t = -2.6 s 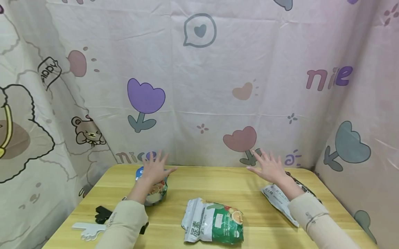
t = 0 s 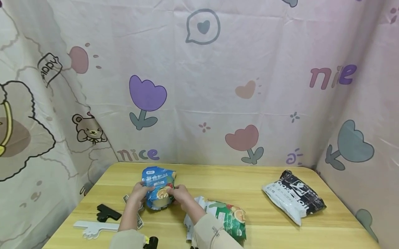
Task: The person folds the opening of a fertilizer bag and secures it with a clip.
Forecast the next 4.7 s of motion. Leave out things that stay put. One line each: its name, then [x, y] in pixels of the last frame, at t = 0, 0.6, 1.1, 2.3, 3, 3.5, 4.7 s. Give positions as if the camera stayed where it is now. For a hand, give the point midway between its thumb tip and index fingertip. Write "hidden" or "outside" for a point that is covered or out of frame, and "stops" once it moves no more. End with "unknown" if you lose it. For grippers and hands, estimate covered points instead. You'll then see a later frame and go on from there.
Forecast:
left hand: [143, 187] [144, 185] [145, 186] [141, 174] [138, 171] [139, 170] [152, 176]
right hand: [165, 192] [165, 194] [165, 197] [170, 180] [173, 176] [173, 175] [164, 176]

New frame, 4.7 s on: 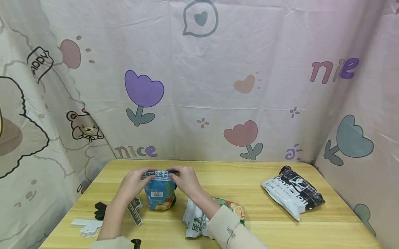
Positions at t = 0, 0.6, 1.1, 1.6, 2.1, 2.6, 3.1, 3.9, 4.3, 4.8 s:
left hand: [150, 174] [155, 179] [154, 180] [155, 182] [155, 183] [155, 183] [153, 180] [147, 180] [142, 178] [146, 179]
right hand: [162, 174] [158, 178] [158, 180] [159, 180] [159, 181] [159, 181] [158, 180] [163, 178] [167, 181] [166, 181]

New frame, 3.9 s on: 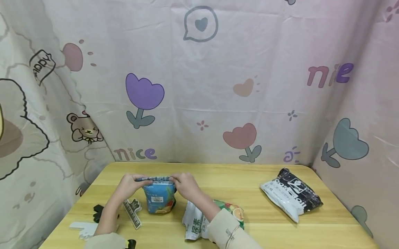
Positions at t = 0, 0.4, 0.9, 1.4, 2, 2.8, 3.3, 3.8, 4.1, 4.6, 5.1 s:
left hand: [147, 182] [142, 180] [145, 181] [153, 188] [153, 188] [152, 184] [153, 182] [152, 180] [151, 180] [148, 180] [144, 179]
right hand: [163, 180] [166, 183] [166, 182] [155, 186] [155, 186] [157, 183] [157, 182] [157, 181] [157, 182] [163, 183] [168, 183]

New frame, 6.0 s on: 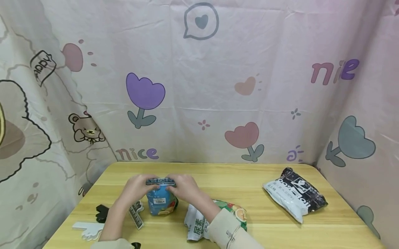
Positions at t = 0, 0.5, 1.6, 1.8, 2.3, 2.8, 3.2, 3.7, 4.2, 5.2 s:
piano-key patterned bag clip: [137, 214] [137, 214] [137, 214] [137, 214] [137, 214] [137, 214] [137, 214] [136, 213] [141, 210] [129, 203]
left hand: [154, 186] [155, 186] [155, 185] [155, 184] [152, 181] [146, 181] [138, 186] [137, 205] [133, 207] [118, 203]
right hand: [161, 185] [161, 186] [161, 184] [161, 184] [164, 182] [169, 181] stops

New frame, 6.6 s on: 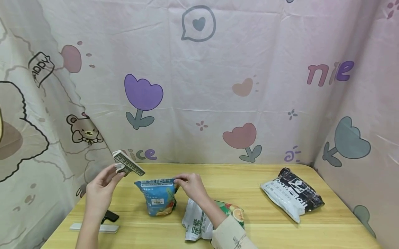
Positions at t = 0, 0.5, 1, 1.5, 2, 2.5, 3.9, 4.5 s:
piano-key patterned bag clip: [128, 164] [135, 170] [150, 173] [166, 177] [165, 179] [166, 181] [158, 181] [156, 178]
left hand: [114, 170] [117, 175] [137, 175] [151, 180] [153, 180] [153, 179] [146, 198] [146, 195]
right hand: [168, 182] [168, 182] [169, 182] [171, 183] [173, 183] [173, 184] [163, 197] [161, 198]

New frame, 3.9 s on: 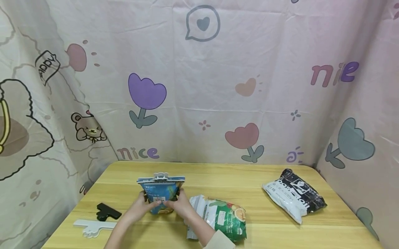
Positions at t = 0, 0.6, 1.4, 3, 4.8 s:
blue fertilizer bag: [161, 196] [159, 197] [160, 191] [156, 196] [153, 198]
piano-key patterned bag clip: [161, 179] [159, 177] [162, 169] [157, 179] [158, 179]
left hand: [148, 196] [149, 194] [150, 196] [145, 190] [191, 227]
right hand: [165, 195] [163, 196] [157, 197] [162, 193] [217, 206]

